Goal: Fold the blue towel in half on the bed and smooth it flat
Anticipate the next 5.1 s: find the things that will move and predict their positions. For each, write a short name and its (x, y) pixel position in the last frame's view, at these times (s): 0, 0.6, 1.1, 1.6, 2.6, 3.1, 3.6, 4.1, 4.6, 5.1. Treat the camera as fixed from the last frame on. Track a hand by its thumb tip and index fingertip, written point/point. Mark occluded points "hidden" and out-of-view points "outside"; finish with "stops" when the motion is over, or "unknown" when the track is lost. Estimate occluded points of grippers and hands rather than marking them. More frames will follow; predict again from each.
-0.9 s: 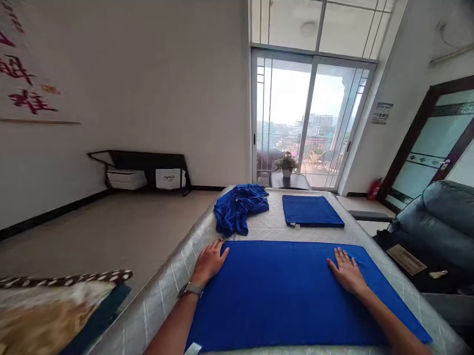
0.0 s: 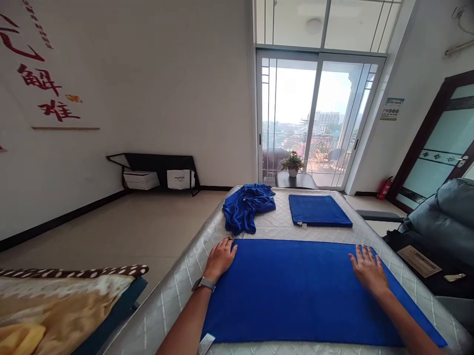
right hand: (351, 257)/(357, 247) (217, 304)/(230, 276) (300, 293)/(305, 272) (385, 296)/(384, 280) (228, 268)/(234, 254) (280, 250)/(284, 239) (352, 256)/(349, 246) (362, 257)/(359, 246) (351, 253)/(347, 248) (249, 263)/(249, 249)

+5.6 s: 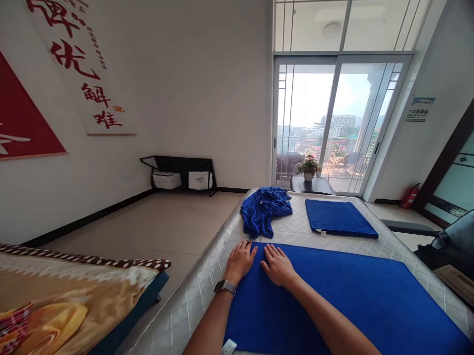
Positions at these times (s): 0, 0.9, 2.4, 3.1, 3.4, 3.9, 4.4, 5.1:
right hand: (260, 263)/(263, 248) (384, 272)/(385, 260) (314, 265)/(313, 251) (267, 262)/(271, 248) (299, 262)/(302, 249) (369, 269)/(370, 258) (388, 271)/(391, 261) (287, 277)/(289, 260)

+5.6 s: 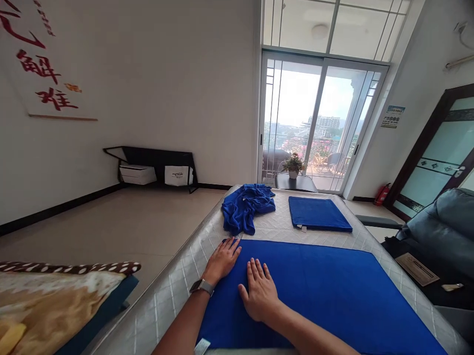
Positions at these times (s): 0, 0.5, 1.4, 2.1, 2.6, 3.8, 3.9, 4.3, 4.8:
right hand: (240, 283)/(248, 263) (320, 276)/(326, 261) (370, 274)/(373, 262) (206, 321)/(221, 286) (302, 305)/(308, 281) (281, 267)/(283, 252) (267, 265)/(271, 250) (293, 260)/(297, 247) (356, 259)/(358, 250)

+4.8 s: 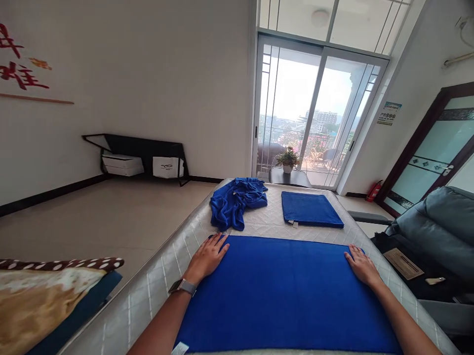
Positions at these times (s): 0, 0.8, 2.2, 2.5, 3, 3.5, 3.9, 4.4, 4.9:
right hand: (346, 255)/(349, 246) (347, 255)/(350, 246) (352, 255)/(355, 246) (350, 254)/(355, 246) (351, 255)/(355, 247) (339, 250)/(341, 241) (241, 257)/(246, 243) (246, 254)/(251, 240) (294, 255)/(298, 243)

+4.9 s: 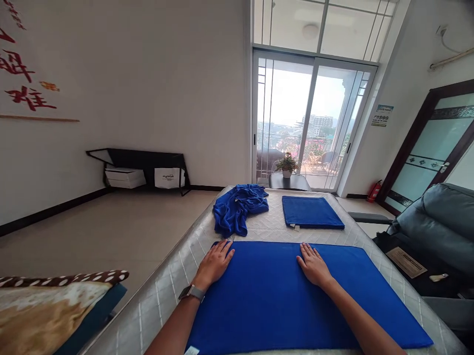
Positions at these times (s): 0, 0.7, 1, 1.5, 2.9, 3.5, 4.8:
right hand: (297, 257)/(301, 245) (351, 258)/(354, 249) (354, 257)/(355, 248) (280, 267)/(283, 252) (370, 291)/(368, 274) (383, 292)/(377, 280) (262, 262)/(269, 247)

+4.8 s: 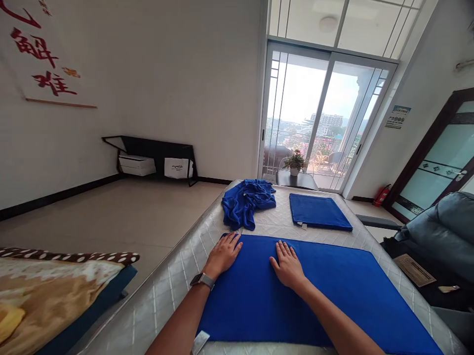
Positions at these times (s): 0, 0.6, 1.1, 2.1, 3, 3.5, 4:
blue towel: (302, 287) (302, 287) (302, 287) (302, 287) (292, 281) (294, 282) (305, 290)
left hand: (240, 245)/(241, 236) (240, 245)/(241, 236) (241, 246)/(238, 236) (389, 338)/(384, 328) unknown
right hand: (270, 258)/(276, 244) (360, 261)/(360, 252) (363, 257)/(359, 251) (362, 250)/(363, 247) (363, 251)/(364, 248) (363, 248)/(364, 244) (364, 244)/(365, 240)

